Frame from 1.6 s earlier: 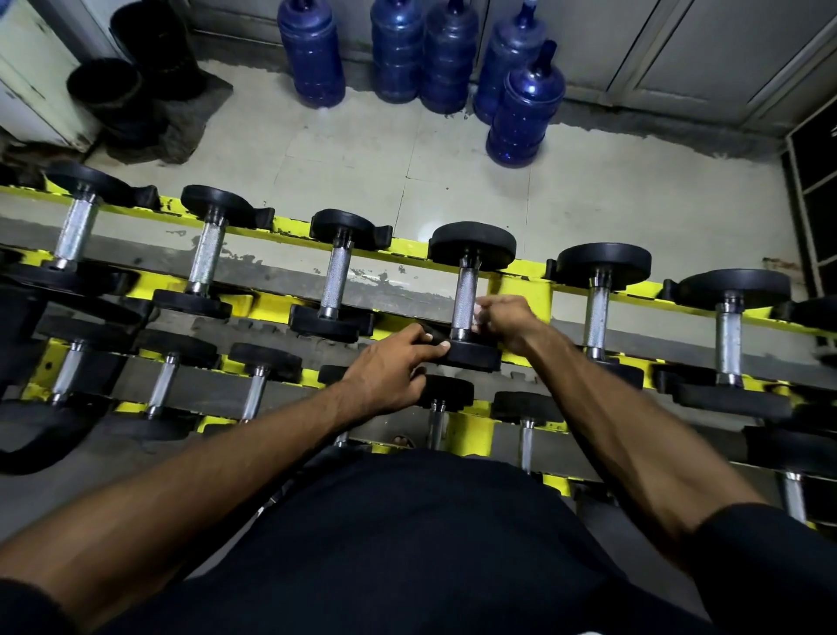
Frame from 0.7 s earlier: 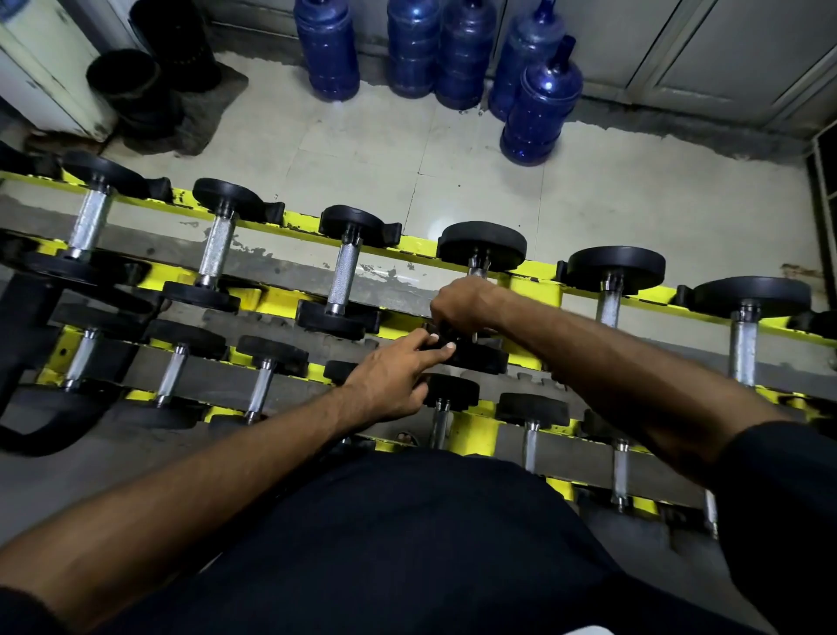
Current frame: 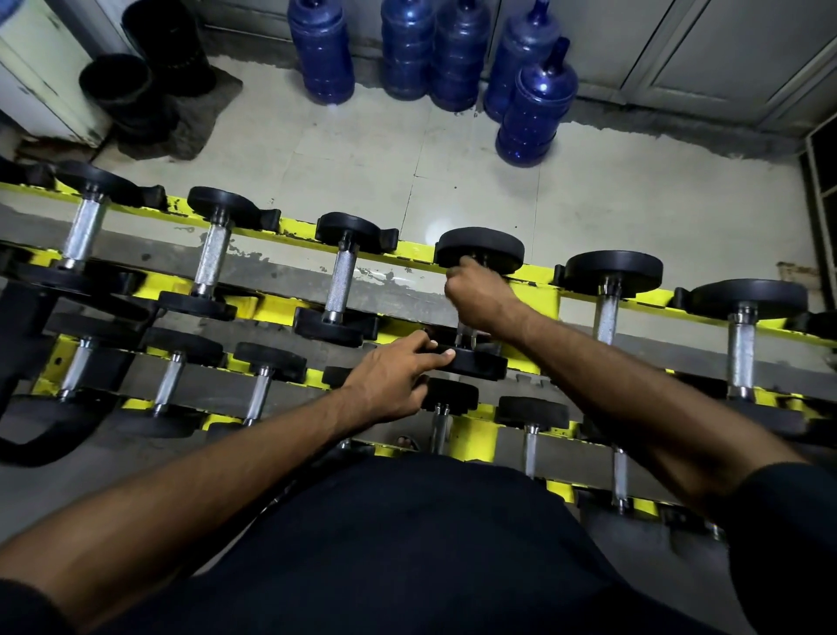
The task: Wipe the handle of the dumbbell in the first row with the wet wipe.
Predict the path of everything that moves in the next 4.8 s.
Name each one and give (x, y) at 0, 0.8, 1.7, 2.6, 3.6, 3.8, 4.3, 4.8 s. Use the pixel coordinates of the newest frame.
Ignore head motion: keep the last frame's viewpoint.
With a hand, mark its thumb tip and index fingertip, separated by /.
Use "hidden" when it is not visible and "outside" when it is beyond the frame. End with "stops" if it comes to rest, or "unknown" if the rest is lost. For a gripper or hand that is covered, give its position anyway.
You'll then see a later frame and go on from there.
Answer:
small white wet wipe: hidden (487, 296) hidden (487, 293) (459, 309) (464, 309) (476, 309) (487, 309)
right hand: (463, 293)/(460, 292) (486, 301)/(489, 287) (476, 288)/(466, 279) (491, 297)/(492, 278) (466, 323)/(458, 314) (477, 284)/(468, 283) (471, 302)/(470, 298) (486, 301)/(474, 284)

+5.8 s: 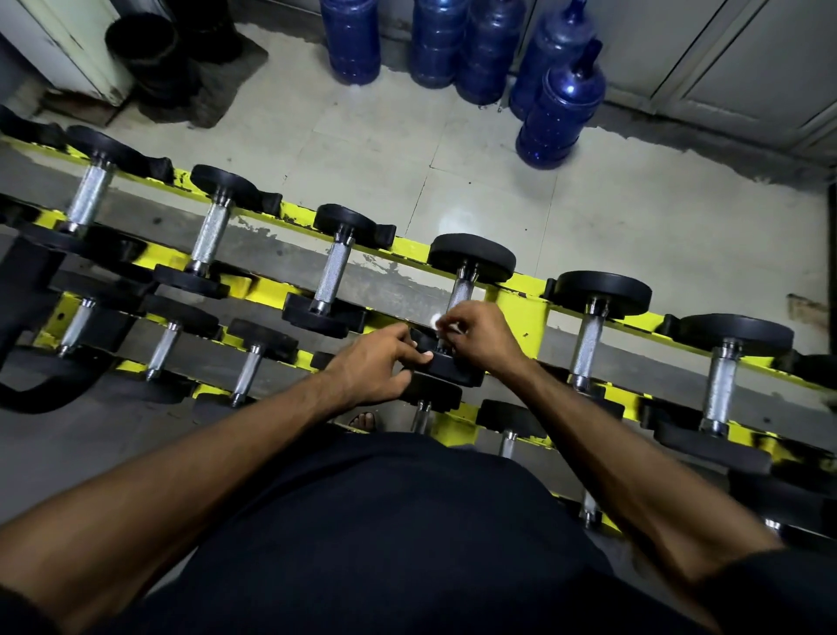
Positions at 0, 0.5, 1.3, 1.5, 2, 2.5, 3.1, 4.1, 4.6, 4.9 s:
small white wet wipe: (438, 321) (447, 331) (462, 347) (464, 345) (500, 370) (503, 413) (547, 422) (569, 383) (596, 381) (591, 381)
left hand: (411, 370)/(430, 356) (408, 382)/(428, 354) (412, 382)/(429, 350) (412, 379)/(429, 351) (492, 388)/(487, 347) (501, 422)/(494, 408) (544, 426)/(538, 422) (571, 422)/(583, 395) (566, 416)/(583, 393) (569, 415)/(583, 394)
right hand: (444, 331)/(439, 325) (434, 332)/(435, 330) (473, 354)/(462, 348) (471, 356)/(463, 344) (506, 377)/(500, 362) (504, 417)/(504, 403) (547, 428)/(544, 409) (576, 379)/(568, 370) (599, 384)/(604, 380) (592, 388)/(586, 382)

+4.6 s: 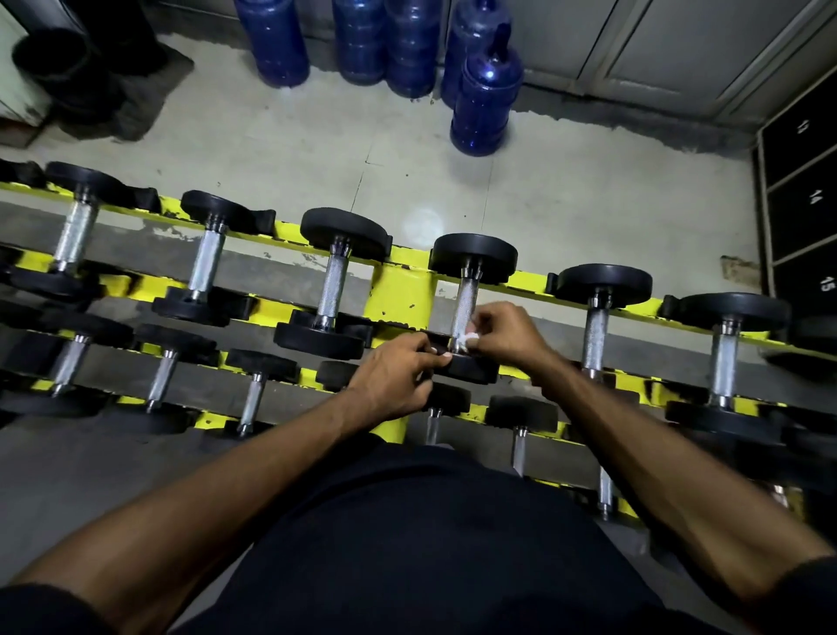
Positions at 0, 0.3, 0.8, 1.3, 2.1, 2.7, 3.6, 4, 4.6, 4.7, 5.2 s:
small white wet wipe: (468, 342) (472, 344) (475, 343) (451, 336) (455, 324) (462, 331) (473, 339) (469, 340) (463, 335) (462, 334) (458, 330)
right hand: (472, 345)/(476, 340) (473, 350)/(469, 346) (478, 354)/(475, 348) (459, 347)/(456, 341) (459, 334)/(456, 331) (446, 316)/(444, 313) (482, 349)/(471, 340) (475, 351)/(475, 338) (452, 297)/(451, 293) (442, 321)/(446, 319) (464, 339)/(467, 335)

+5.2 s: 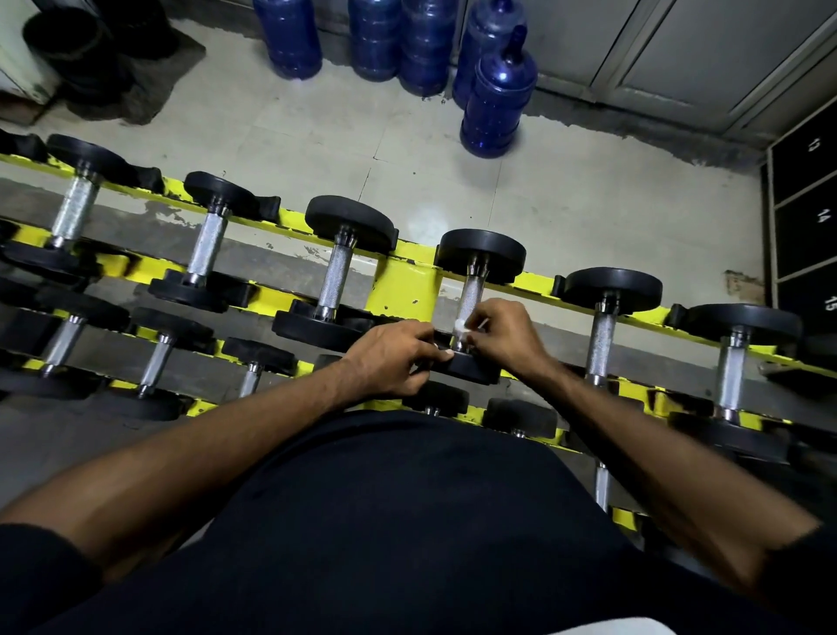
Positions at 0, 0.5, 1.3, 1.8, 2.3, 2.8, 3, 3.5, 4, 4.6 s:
small white wet wipe: (462, 327) hidden hidden hidden hidden (488, 281) (477, 276) (473, 299) (469, 324) (482, 314)
right hand: (468, 337)/(471, 332) (483, 340)/(457, 338) (461, 315)/(456, 310) (472, 299)/(466, 295) (481, 302)/(482, 290) (482, 279)/(496, 274) (478, 275)/(481, 272) (460, 300)/(458, 298) (465, 325)/(470, 324) (484, 318)/(482, 306)

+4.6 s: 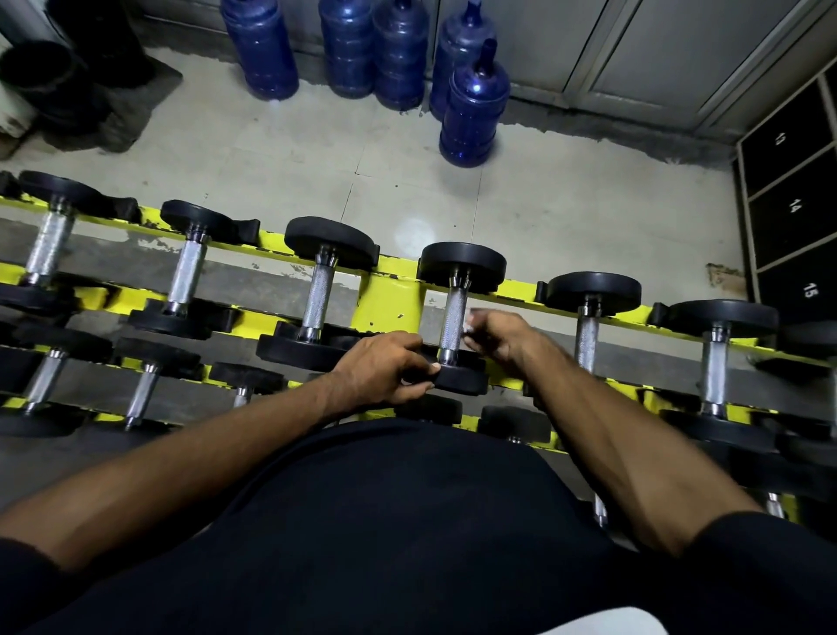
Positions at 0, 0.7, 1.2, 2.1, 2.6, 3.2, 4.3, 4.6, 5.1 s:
small white wet wipe: (467, 325) (460, 343) (463, 327) (468, 298) (442, 348) hidden (488, 333) (503, 346) (589, 390)
left hand: (432, 383)/(433, 370) (432, 383)/(432, 371) (433, 384)/(434, 371) (433, 384)/(436, 368) (432, 384)/(435, 370) (431, 384)/(436, 370) (446, 377)/(438, 362) (495, 375)/(490, 332) (599, 402)/(589, 386)
right hand: (469, 328)/(466, 317) (465, 350)/(469, 347) (452, 315)/(447, 309) (466, 297)/(469, 292) (446, 354)/(448, 350) (436, 344)/(438, 342) (480, 340)/(482, 329) (497, 346)/(499, 342) (586, 389)/(572, 389)

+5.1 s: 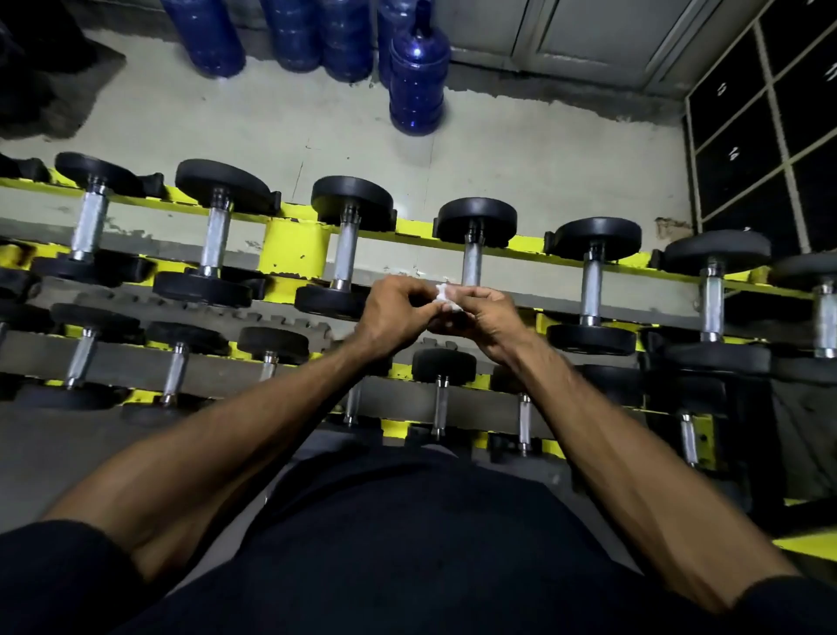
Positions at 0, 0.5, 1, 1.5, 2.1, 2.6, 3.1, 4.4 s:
small white wet wipe: (447, 297) (486, 289) (475, 293) (478, 296) (481, 298) (484, 302) (474, 275) hidden
left hand: (451, 304)/(446, 293) (481, 297)/(481, 285) (447, 329)/(462, 310) (441, 336)/(455, 319) (455, 327)/(457, 316) stops
right hand: (443, 295)/(440, 300) (486, 294)/(483, 288) (476, 308)/(481, 303) (452, 295)/(455, 294) (488, 314)/(482, 307) (491, 309)/(483, 304) (482, 283)/(477, 264) (460, 298)/(457, 292)

